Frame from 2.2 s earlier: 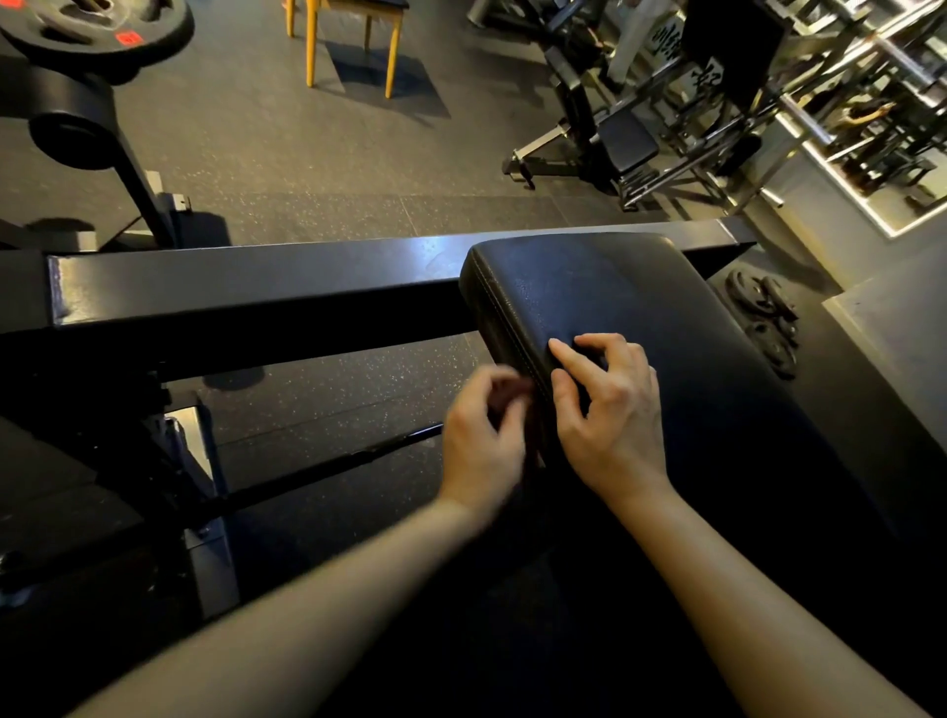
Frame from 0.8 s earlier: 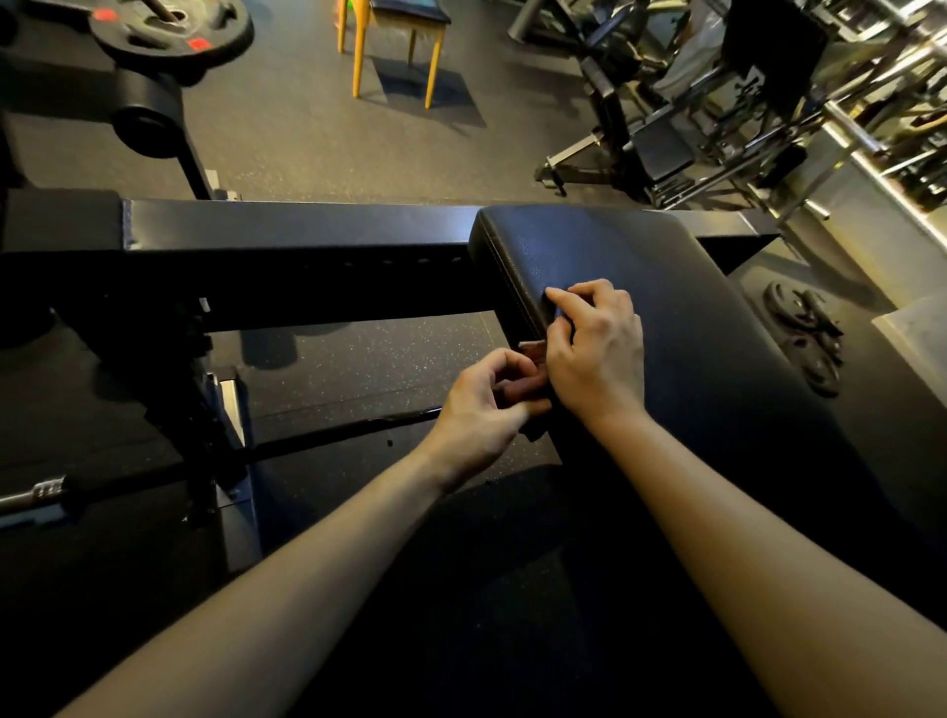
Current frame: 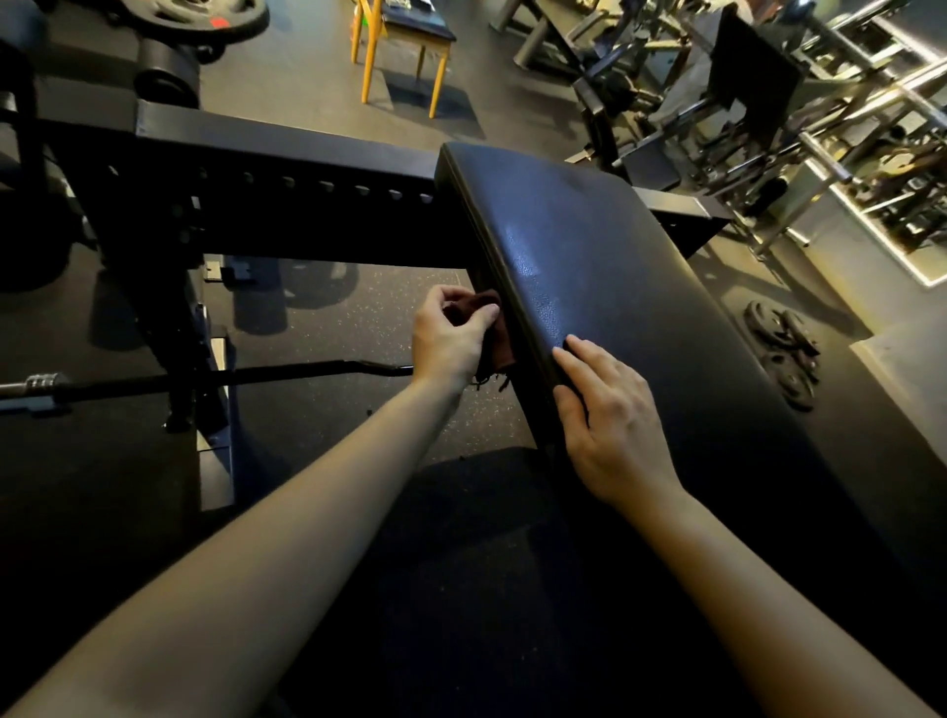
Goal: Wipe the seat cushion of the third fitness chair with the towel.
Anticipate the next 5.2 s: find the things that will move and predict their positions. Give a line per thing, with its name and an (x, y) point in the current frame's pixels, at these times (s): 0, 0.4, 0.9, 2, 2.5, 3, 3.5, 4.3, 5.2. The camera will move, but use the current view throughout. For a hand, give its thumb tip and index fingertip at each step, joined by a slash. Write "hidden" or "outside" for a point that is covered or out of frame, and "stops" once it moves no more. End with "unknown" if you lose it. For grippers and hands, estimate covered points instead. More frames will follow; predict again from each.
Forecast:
small dark brown towel: (487, 333) (524, 423) (526, 438) (535, 500) (508, 380) (523, 414) (434, 322) (470, 358) (566, 547)
left hand: (494, 309)/(479, 301) (533, 409)/(531, 405) (537, 415)/(531, 409) (551, 491)/(551, 491) (525, 370)/(519, 369) (539, 410)/(535, 405) (416, 297)/(383, 294) (472, 353)/(466, 339) (557, 562)/(584, 536)
right hand: (560, 389)/(559, 351) (574, 376)/(560, 351) (580, 382)/(563, 351) (586, 391)/(564, 350) (589, 392)/(564, 350) (586, 391)/(563, 350) (583, 392)/(564, 350) (583, 391)/(562, 350) (612, 406)/(593, 376)

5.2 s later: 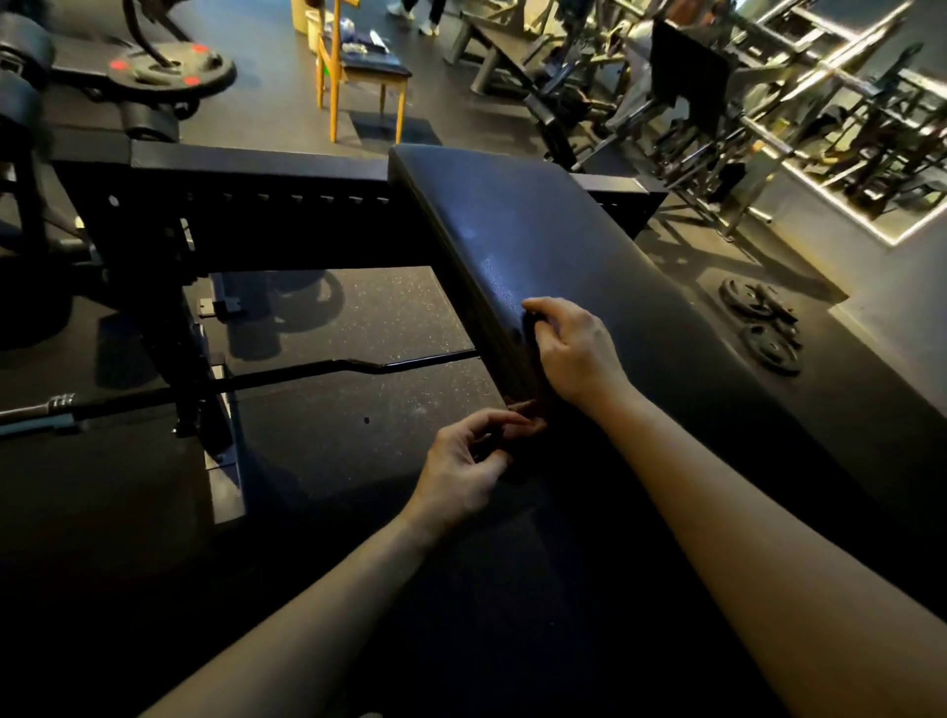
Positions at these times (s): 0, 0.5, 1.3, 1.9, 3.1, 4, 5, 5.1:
small dark brown towel: (513, 435) (507, 479) outside outside outside outside (638, 674) outside
left hand: (508, 450)/(526, 423) (510, 462)/(511, 444) outside outside outside outside (646, 689)/(637, 659) outside
right hand: (541, 323)/(525, 304) (680, 525)/(678, 486) (707, 570)/(687, 520) outside/(777, 684) outside outside outside outside

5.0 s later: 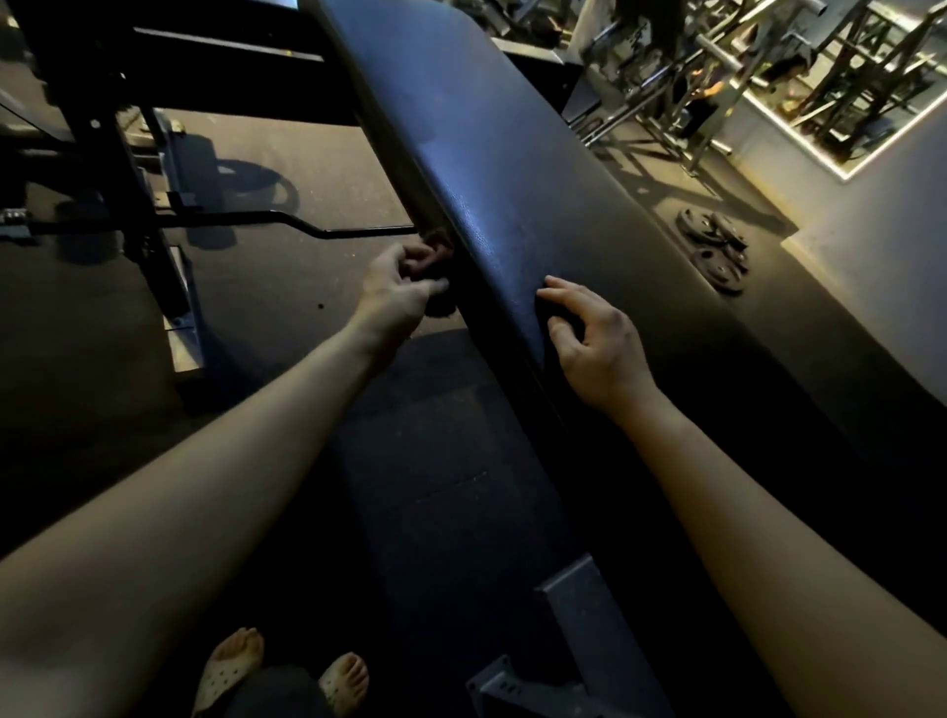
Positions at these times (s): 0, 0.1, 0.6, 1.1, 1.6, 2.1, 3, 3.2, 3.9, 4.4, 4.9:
small dark brown towel: (432, 272) (453, 320) (551, 497) outside (629, 678) outside outside outside outside outside outside
left hand: (439, 286)/(430, 260) (461, 339)/(453, 310) (552, 534)/(565, 502) outside (630, 635)/(626, 623) outside outside outside outside outside (687, 701)/(697, 716)
right hand: (554, 321)/(540, 297) (553, 321)/(540, 300) (704, 486)/(686, 451) outside/(798, 660) outside outside outside outside outside/(821, 713) outside/(819, 713) outside

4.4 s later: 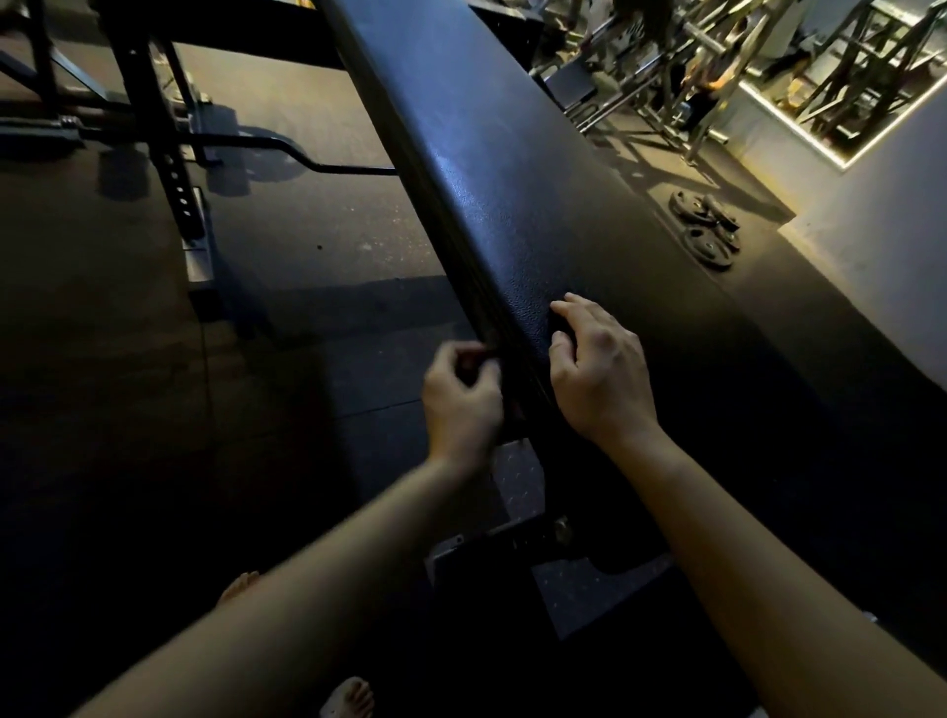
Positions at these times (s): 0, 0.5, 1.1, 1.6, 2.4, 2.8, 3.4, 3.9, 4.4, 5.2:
small dark brown towel: (475, 366) (472, 316) (452, 313) (421, 243) (554, 537) (474, 390) (559, 544) (701, 650) (737, 549) (799, 507)
left hand: (493, 365)/(494, 355) (470, 299)/(468, 294) (463, 311)/(460, 304) (421, 233)/(394, 224) (544, 566)/(566, 538) (463, 380)/(463, 359) (567, 530)/(563, 497) (659, 549)/(690, 567) (714, 495)/(706, 458) (750, 490)/(740, 454)
right hand: (557, 333)/(554, 306) (558, 334)/(554, 304) (557, 335)/(554, 303) (557, 333)/(553, 305) (560, 337)/(555, 307) (663, 449)/(644, 426) (607, 594)/(607, 563) (738, 665)/(724, 646) (733, 532)/(724, 539) (789, 495)/(793, 503)

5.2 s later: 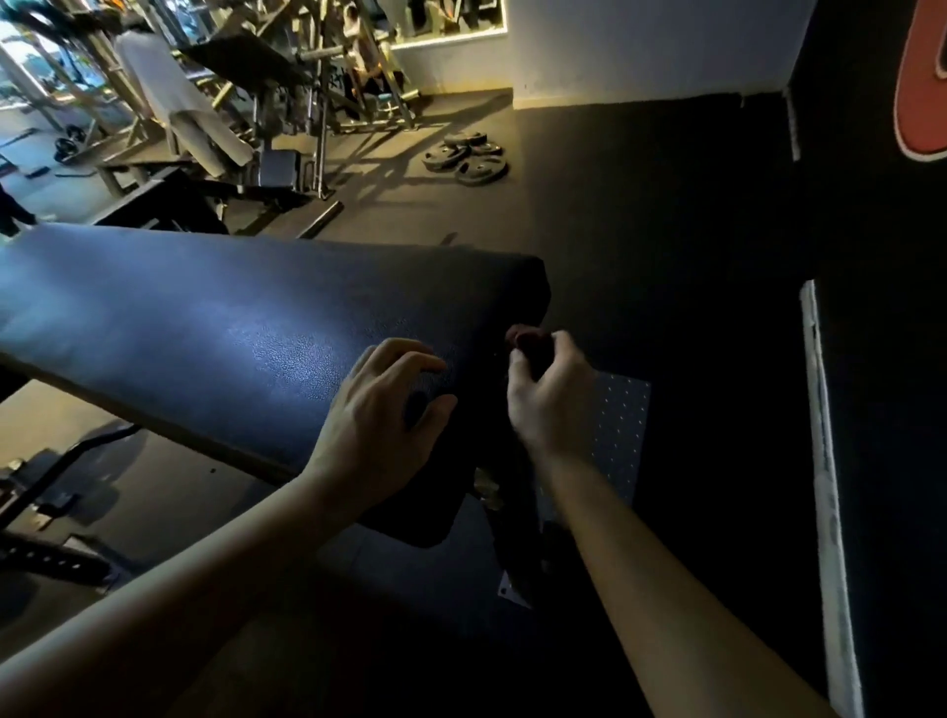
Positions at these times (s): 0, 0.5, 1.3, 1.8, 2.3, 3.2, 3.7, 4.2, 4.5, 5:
small dark brown towel: (531, 349) (541, 323) (575, 275) (539, 261) (488, 251) (513, 259) (502, 258) (495, 260) (391, 246) (400, 243)
left hand: (448, 395)/(440, 372) (506, 292)/(476, 275) (509, 297)/(474, 285) (505, 246)/(462, 259) (490, 245)/(456, 259) (486, 256)/(451, 264) stops
right hand: (515, 351)/(531, 349) (527, 331)/(541, 327) (573, 260)/(572, 254) (522, 250)/(519, 254) (483, 253)/(477, 250) (513, 267)/(505, 260) (501, 263)/(489, 260) (491, 265)/(484, 261) (386, 250)/(385, 244) (403, 250)/(399, 245)

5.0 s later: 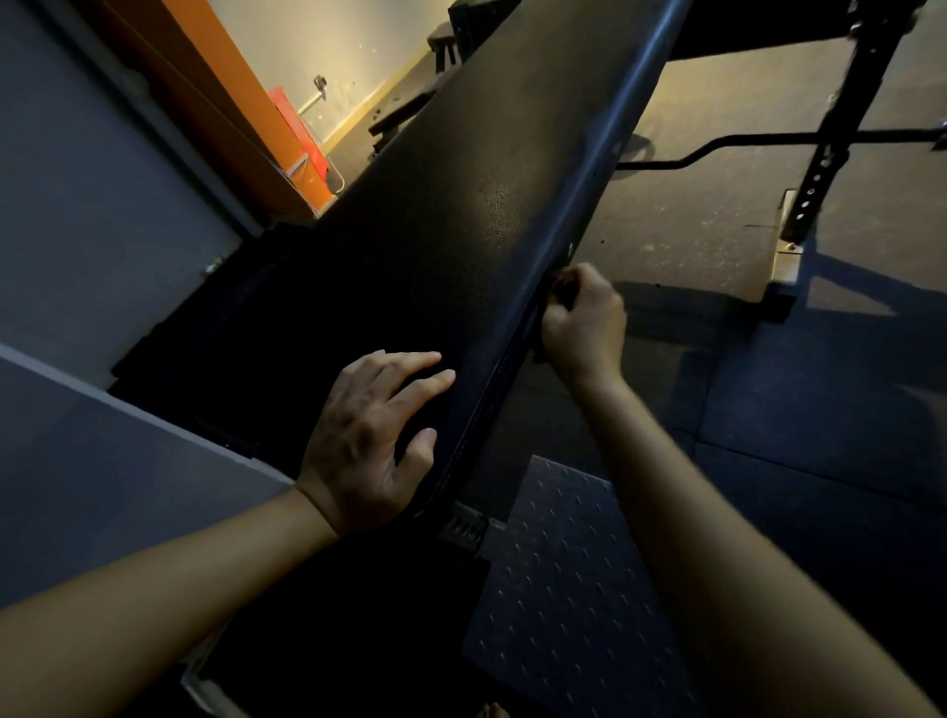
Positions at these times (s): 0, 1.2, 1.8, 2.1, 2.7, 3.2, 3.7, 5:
small dark brown towel: (561, 293) (560, 310) (584, 307) (554, 318) (507, 453) (550, 351) (502, 438) (602, 301)
left hand: (434, 428)/(448, 377) (434, 426)/(448, 376) (433, 428)/(448, 378) (433, 425)/(448, 378) (433, 430)/(448, 379) (431, 429)/(447, 380) (431, 427)/(447, 379) (528, 298)/(509, 284)
right hand: (553, 302)/(547, 292) (553, 317)/(547, 305) (587, 272)/(611, 265) (552, 314)/(566, 307) (507, 446)/(516, 434) (562, 339)/(592, 330) (497, 435)/(505, 429) (599, 286)/(618, 267)

